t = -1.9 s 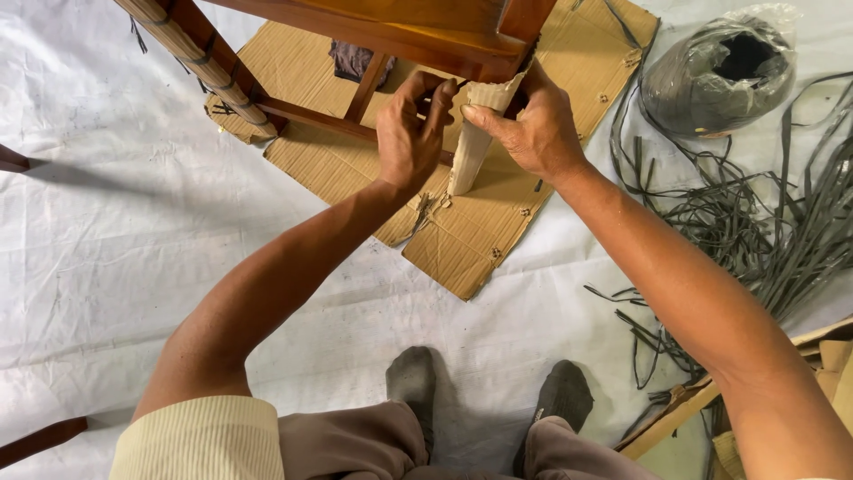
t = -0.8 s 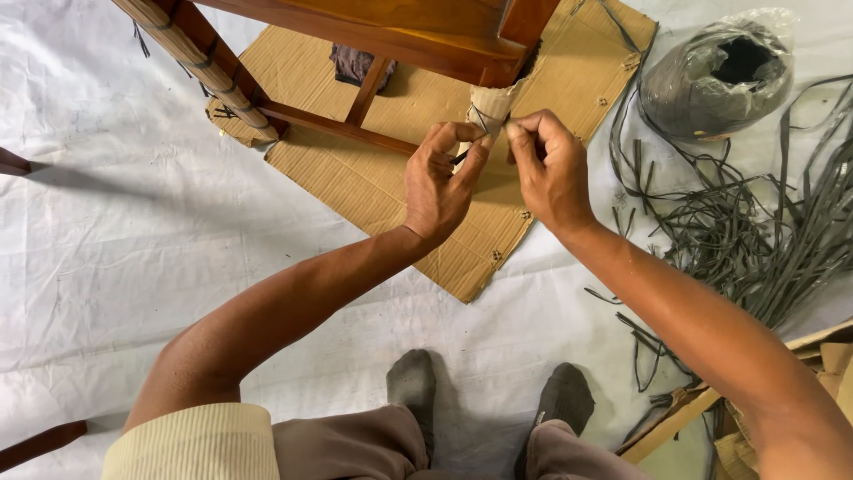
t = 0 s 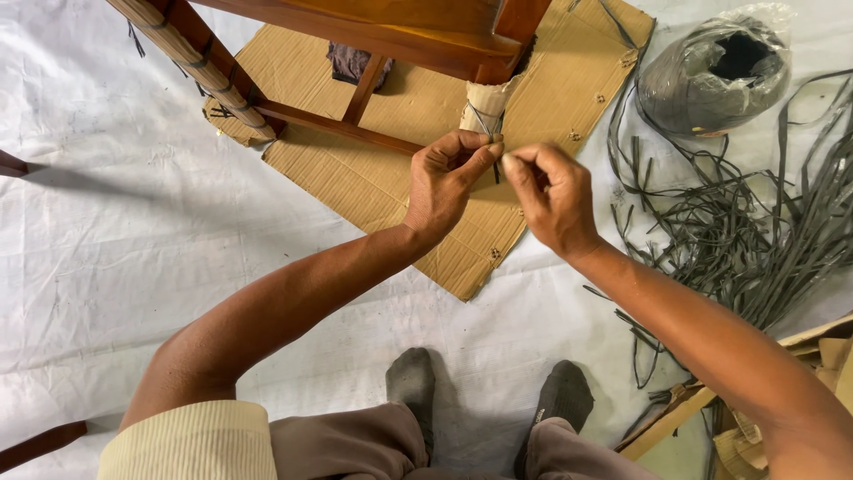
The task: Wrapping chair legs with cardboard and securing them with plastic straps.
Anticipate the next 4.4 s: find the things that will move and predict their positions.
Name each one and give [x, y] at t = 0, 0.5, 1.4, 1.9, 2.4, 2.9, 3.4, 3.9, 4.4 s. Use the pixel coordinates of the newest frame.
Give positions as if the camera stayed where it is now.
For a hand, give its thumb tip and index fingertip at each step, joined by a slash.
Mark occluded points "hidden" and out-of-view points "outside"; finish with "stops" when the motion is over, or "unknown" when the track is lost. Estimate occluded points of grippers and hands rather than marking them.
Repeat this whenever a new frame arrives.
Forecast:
left hand: [493, 149]/[497, 144] [491, 151]/[496, 146] [486, 136]/[482, 139] [469, 111]/[474, 120] [474, 120]/[478, 123] [473, 140]/[476, 122] [483, 145]/[474, 137] [469, 138]/[467, 134] [476, 145]/[476, 142]
right hand: [509, 160]/[511, 168] [491, 125]/[489, 127] [501, 139]/[491, 125] [493, 127]/[496, 123] [498, 123]/[506, 123] [496, 136]/[496, 128] [502, 146]/[500, 134] [518, 110]/[530, 109] [519, 101]/[521, 98]

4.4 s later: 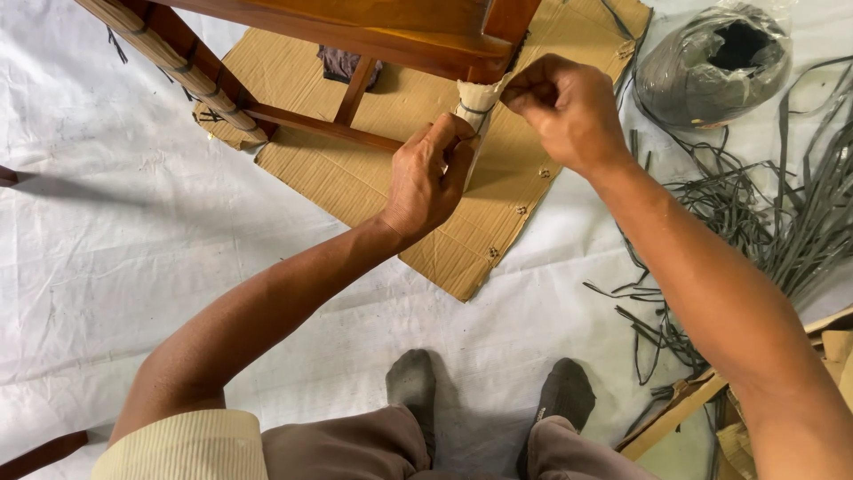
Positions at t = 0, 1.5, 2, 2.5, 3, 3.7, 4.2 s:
short black plastic strap: [480, 112] [513, 134] [509, 105] [506, 96] [509, 96] [498, 111] [495, 110]
left hand: [466, 142]/[466, 139] [478, 123]/[500, 98] [484, 121]/[494, 99] [484, 119]/[494, 102] [486, 117]/[494, 99] [481, 124]/[483, 109] [480, 122]/[482, 107]
right hand: [509, 96]/[512, 93] [506, 127]/[499, 119] [507, 119]/[504, 121] [503, 120]/[497, 117] [497, 122]/[498, 119] [499, 128]/[498, 121] [495, 131]/[495, 124]

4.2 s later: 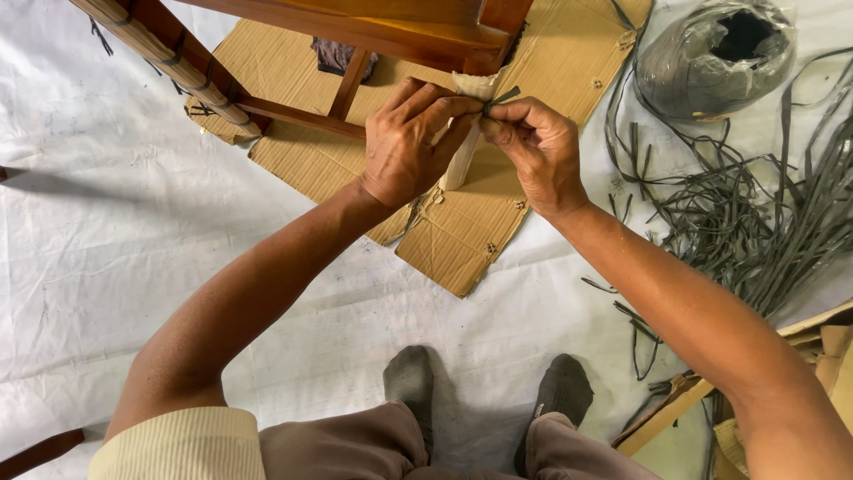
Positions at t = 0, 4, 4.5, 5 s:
short black plastic strap: [488, 105] [329, 109] stops
right hand: [487, 126]/[488, 120] [406, 285]/[410, 281] [412, 295]/[415, 291] [491, 272]/[494, 267]

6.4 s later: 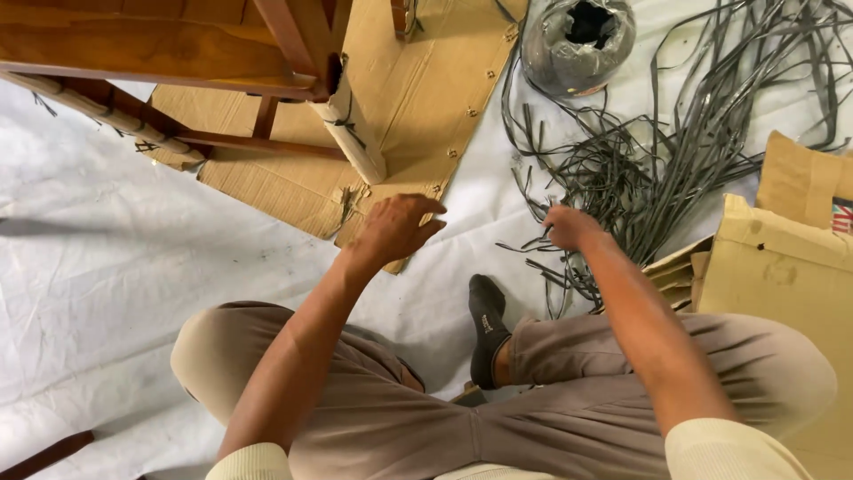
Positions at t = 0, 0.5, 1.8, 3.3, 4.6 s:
short black plastic strap: [550, 205] [522, 193] [452, 84] [343, 131] [371, 200]
left hand: [442, 223]/[442, 211] [436, 205]/[436, 193] [324, 128]/[324, 132] [328, 143]/[327, 146] [366, 171]/[372, 182]
right hand: [553, 231]/[544, 224] [512, 196]/[509, 195] [455, 86]/[470, 85] [389, 105]/[397, 110] [382, 209]/[386, 211]

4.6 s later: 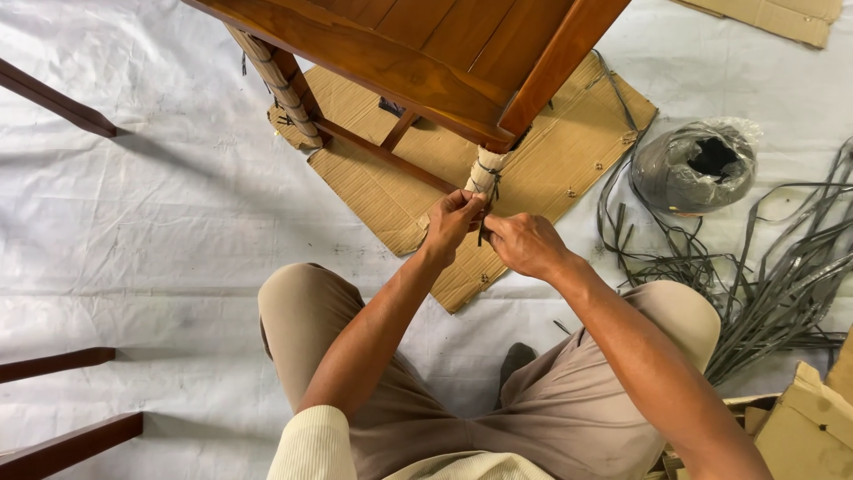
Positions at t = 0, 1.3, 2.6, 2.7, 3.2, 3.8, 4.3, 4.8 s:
short black plastic strap: [480, 220] [486, 221] [483, 193] stops
left hand: [482, 194]/[482, 205] [489, 212]/[492, 208] [466, 184]/[477, 195] [470, 187]/[480, 194] [482, 198]/[483, 199] [483, 209]/[481, 198] [480, 205]/[472, 209] [472, 204]/[467, 211]
right hand: [491, 231]/[494, 234] [488, 190]/[494, 193] [495, 197]/[494, 191] [493, 198]/[494, 191] [496, 196]/[503, 191] [497, 204]/[497, 199] [507, 194]/[514, 191] [515, 189]/[518, 187]

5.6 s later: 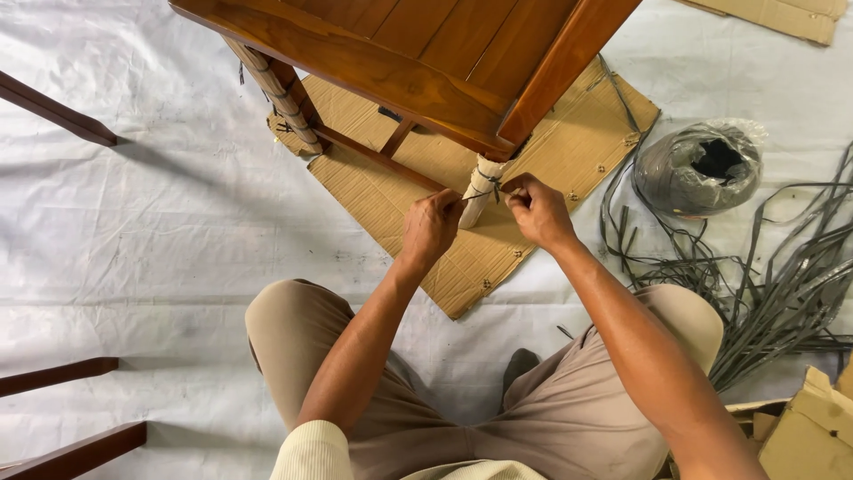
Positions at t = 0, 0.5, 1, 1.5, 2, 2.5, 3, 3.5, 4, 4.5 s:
left hand: [463, 202]/[459, 206] [467, 213]/[475, 205] [475, 212]/[478, 207] [473, 196]/[472, 195] [471, 196]/[472, 197] [476, 199]/[473, 200] [480, 210]/[479, 200] [490, 230]/[490, 202] [483, 204]/[477, 200] [478, 194]/[473, 194]
right hand: [509, 197]/[508, 189] [494, 203]/[487, 200] [489, 207]/[483, 195] [487, 204]/[485, 195] [487, 203]/[486, 200] [490, 198]/[488, 200] [491, 203]/[486, 197] [498, 202]/[491, 203] [495, 204]/[486, 205] [492, 209]/[485, 203]

